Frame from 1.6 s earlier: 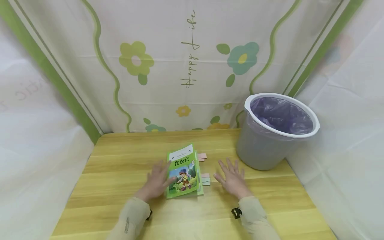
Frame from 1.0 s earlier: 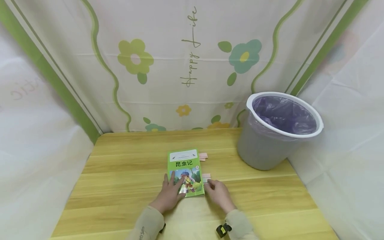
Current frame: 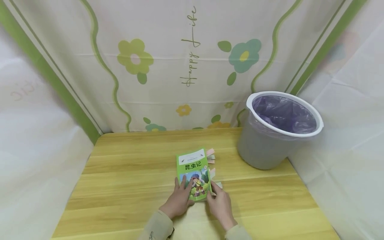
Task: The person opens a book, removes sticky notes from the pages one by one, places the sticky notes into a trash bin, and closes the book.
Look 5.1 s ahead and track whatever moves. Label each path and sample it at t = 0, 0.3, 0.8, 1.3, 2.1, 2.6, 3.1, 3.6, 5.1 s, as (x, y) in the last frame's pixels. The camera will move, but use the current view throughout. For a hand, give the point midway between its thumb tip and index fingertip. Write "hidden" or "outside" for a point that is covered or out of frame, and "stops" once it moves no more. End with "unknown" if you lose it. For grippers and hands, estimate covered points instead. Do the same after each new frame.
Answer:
green illustrated paperback book: (194, 175) (193, 175) (193, 176) (192, 176) (186, 175) (183, 176) stops
left hand: (193, 192) (185, 181) (178, 181) (159, 173) unknown
right hand: (209, 188) (205, 186) (204, 187) (191, 186) (173, 195) (170, 200) (170, 202) (169, 204) (191, 174)

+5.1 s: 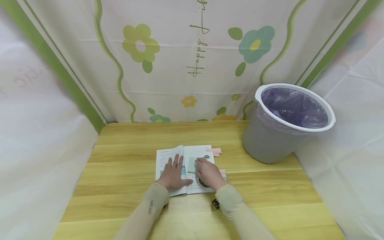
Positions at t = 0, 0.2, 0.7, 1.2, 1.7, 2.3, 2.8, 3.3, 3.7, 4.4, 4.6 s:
pale green square sticky note: (194, 165) (194, 165) (194, 164) (194, 163) (196, 162) (196, 161) (197, 158) (199, 156) (202, 153) (208, 149) (211, 148)
right hand: (196, 167) (193, 168) (192, 170) (193, 169) (196, 165) (198, 162) (200, 158) (203, 155) (207, 152) (212, 149) (215, 148)

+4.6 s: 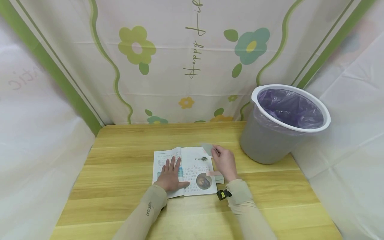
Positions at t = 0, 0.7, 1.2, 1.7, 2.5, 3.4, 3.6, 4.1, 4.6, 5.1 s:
pale green square sticky note: (208, 149) (220, 144) (247, 126) (290, 104) (305, 98) hidden hidden hidden hidden hidden
right hand: (212, 149) (226, 143) (253, 128) (299, 106) (314, 97) (298, 104) (301, 99) (291, 101) (260, 130) (239, 158)

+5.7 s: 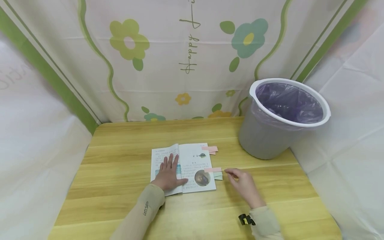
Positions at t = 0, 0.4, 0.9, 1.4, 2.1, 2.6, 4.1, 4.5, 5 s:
pink sticky note strip: (213, 170) (213, 170) (213, 170) (213, 170) (211, 170) (211, 169) (211, 167) (210, 166) (214, 157)
right hand: (227, 175) (225, 178) (223, 175) (218, 168) (215, 173) (215, 172) (214, 169) (215, 168) (219, 160)

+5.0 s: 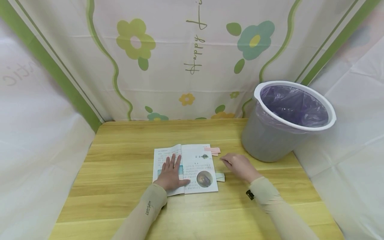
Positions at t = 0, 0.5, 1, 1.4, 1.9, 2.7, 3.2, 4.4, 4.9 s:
pink sticky note strip: (217, 158) (232, 136) (272, 115) (295, 99) (306, 92) (297, 96) hidden hidden hidden
right hand: (222, 162) (240, 139) (281, 117) (308, 101) (318, 93) (307, 99) (299, 106) (277, 104) (250, 129)

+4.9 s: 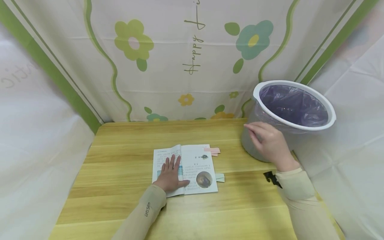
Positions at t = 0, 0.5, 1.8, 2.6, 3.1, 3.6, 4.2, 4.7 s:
right hand: (249, 129) (235, 149) (226, 161) (216, 150) (211, 153) (210, 153) (214, 150) (214, 149)

